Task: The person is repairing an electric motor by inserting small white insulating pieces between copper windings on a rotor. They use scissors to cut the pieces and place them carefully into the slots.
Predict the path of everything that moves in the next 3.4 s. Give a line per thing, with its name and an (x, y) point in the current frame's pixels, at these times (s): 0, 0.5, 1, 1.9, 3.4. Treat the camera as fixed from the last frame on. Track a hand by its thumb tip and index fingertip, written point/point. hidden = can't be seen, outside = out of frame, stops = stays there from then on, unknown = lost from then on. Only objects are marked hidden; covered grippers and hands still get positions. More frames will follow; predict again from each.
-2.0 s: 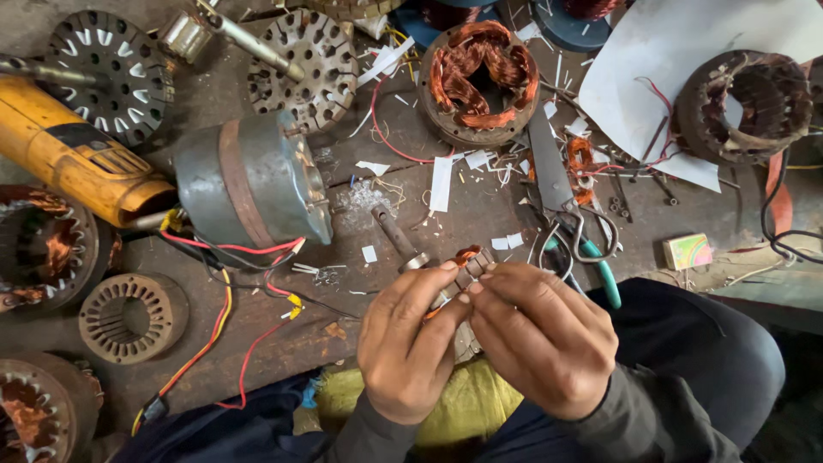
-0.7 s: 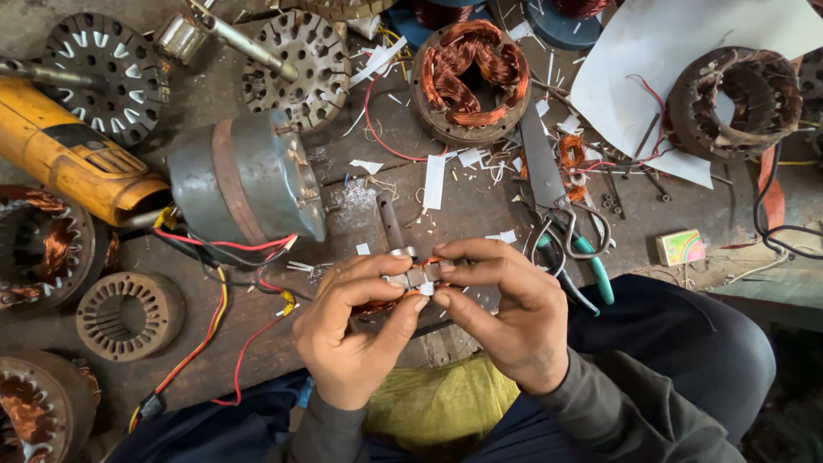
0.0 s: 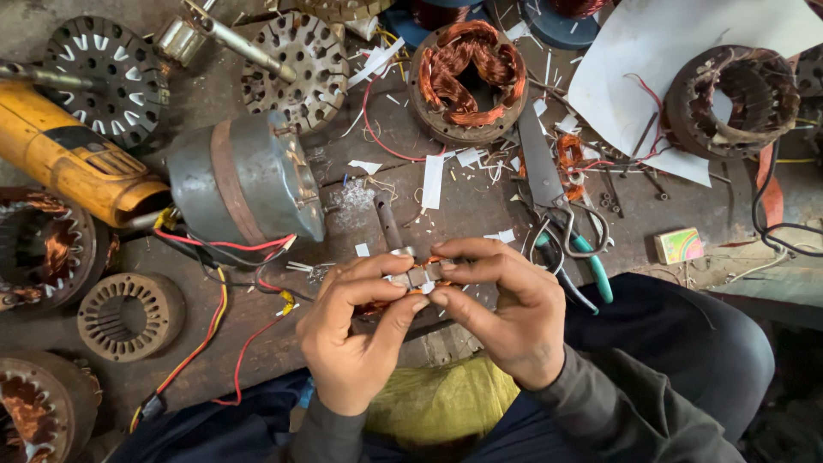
copper-wound motor rotor with shaft: (414, 280) (415, 280) (417, 273) (430, 289) (400, 293)
left hand: (421, 295)/(393, 287) (422, 294)/(393, 286) (415, 284)/(402, 271) (411, 299)/(406, 289) (402, 313)/(394, 270)
right hand: (437, 300)/(450, 276) (437, 293)/(451, 272) (456, 289)/(451, 266) (481, 281)/(485, 271) (465, 298)/(449, 281)

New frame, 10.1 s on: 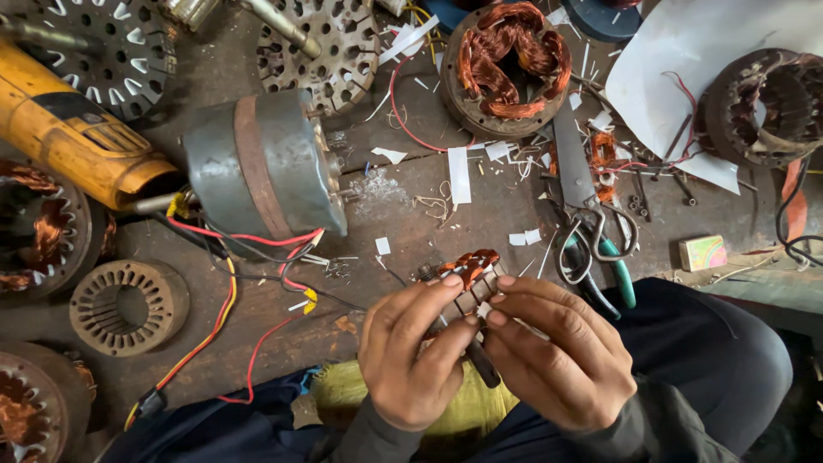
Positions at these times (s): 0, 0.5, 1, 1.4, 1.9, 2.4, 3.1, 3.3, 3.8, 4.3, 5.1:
copper-wound motor rotor with shaft: (465, 289) (468, 288) (466, 286) (462, 283) (450, 284) (451, 291) (437, 319) (437, 317) (437, 308) (437, 306) (442, 274)
small white insulating paper piece: (484, 310) (482, 307) (474, 303) (467, 300) (457, 299) (460, 304) hidden hidden hidden hidden hidden
left hand: (460, 324)/(464, 314) (463, 320)/(467, 311) (467, 321)/(459, 322) (456, 307)/(433, 299) (457, 307)/(427, 301) (457, 311)/(430, 310) (462, 351)/(451, 303) (465, 353)/(453, 309) (468, 379)/(454, 298) (475, 380)/(438, 329) (430, 309)/(396, 271)
right hand: (487, 326)/(501, 312) (487, 326)/(497, 312) (488, 322)/(493, 307) (481, 314)/(489, 280) (475, 307)/(484, 283) (473, 306)/(496, 303) (466, 338)/(494, 317) (467, 341)/(495, 320) (477, 347)/(494, 328) (473, 328)/(492, 289) (486, 301)/(485, 248)

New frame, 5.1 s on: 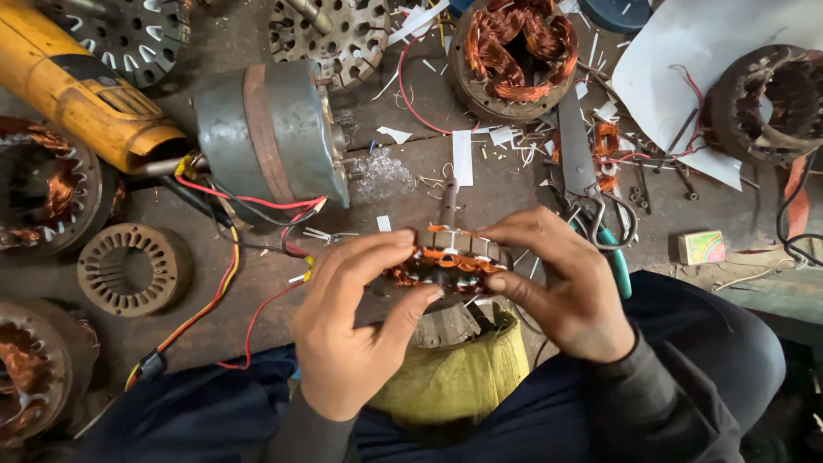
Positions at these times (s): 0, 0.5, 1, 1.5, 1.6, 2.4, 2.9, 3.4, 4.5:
copper-wound motor rotor with shaft: (447, 257) (457, 278) (463, 273) (451, 280) (449, 276) (459, 277) (465, 271) (452, 280) (492, 285)
large metal scissors: (581, 186) (581, 186) (581, 186) (581, 186) (581, 186) (581, 186) (581, 186) (581, 186) (602, 190)
left hand: (435, 289)/(403, 248) (462, 310)/(442, 256) (454, 295)/(445, 244) (460, 297)/(449, 244) (458, 293)/(441, 236) (459, 278)/(442, 260) (462, 272)/(449, 262) (454, 255)/(431, 238) (520, 294)/(535, 255)
right hand: (489, 287)/(490, 235) (510, 294)/(492, 250) (513, 283)/(508, 227) (482, 283)/(490, 274) (480, 281)/(492, 272) (492, 267)/(491, 264) (485, 263)/(488, 261) (480, 249)/(475, 238) (606, 232)/(627, 177)

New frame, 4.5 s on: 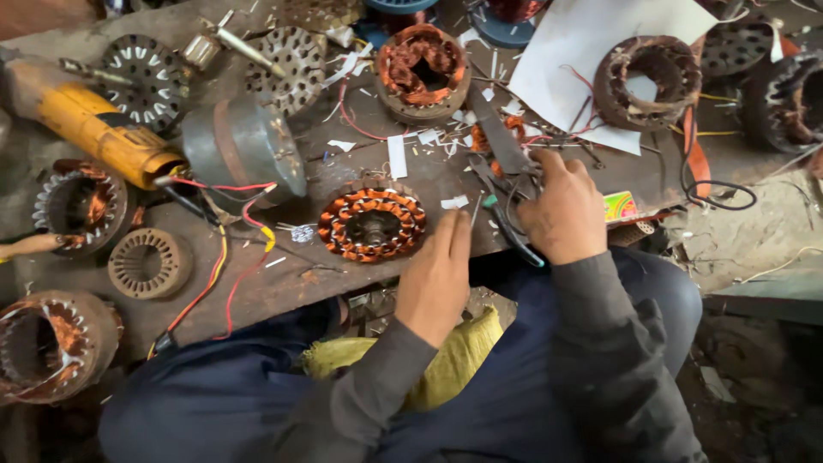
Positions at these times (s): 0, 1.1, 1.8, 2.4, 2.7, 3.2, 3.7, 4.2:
large metal scissors: (517, 165) (522, 157) (530, 189) (426, 290) (423, 295) (436, 296) (444, 307) (453, 304)
white insulating paper strip: (397, 156) hidden (359, 135) (381, 164) (397, 175) (423, 186) (435, 201) (444, 205)
left hand: (456, 254)/(461, 218) (417, 185)/(400, 153) (350, 163)/(341, 133) (346, 183)/(343, 157) (366, 200)/(348, 164) (393, 217)/(380, 188) (404, 225)/(396, 197) (416, 231)/(408, 202)
right hand: (529, 200)/(535, 151) (541, 197)/(547, 148) (526, 229)/(497, 203) (422, 358)/(411, 285) (409, 363)/(406, 291) (421, 356)/(420, 294) (428, 370)/(424, 309) (439, 372)/(432, 315)

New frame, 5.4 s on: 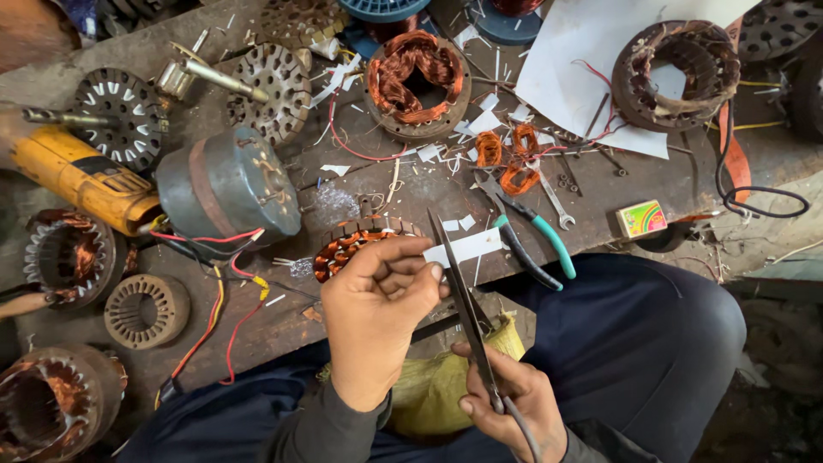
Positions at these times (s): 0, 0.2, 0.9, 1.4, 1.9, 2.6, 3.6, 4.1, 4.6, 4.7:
white insulating paper strip: (463, 248) (464, 248) (447, 212) stops
small white insulating paper piece: hidden hidden (440, 257) (442, 260) (438, 259) (438, 261) (421, 267) (409, 262) (420, 247) (428, 252)
left hand: (435, 274)/(426, 246) (438, 274)/(428, 245) (436, 275)/(428, 244) (439, 278)/(433, 245) (434, 276)/(429, 245) (429, 269)/(426, 251) (416, 275)/(411, 258) (410, 268)/(407, 251) (413, 260)/(413, 238) (418, 263)/(416, 237)

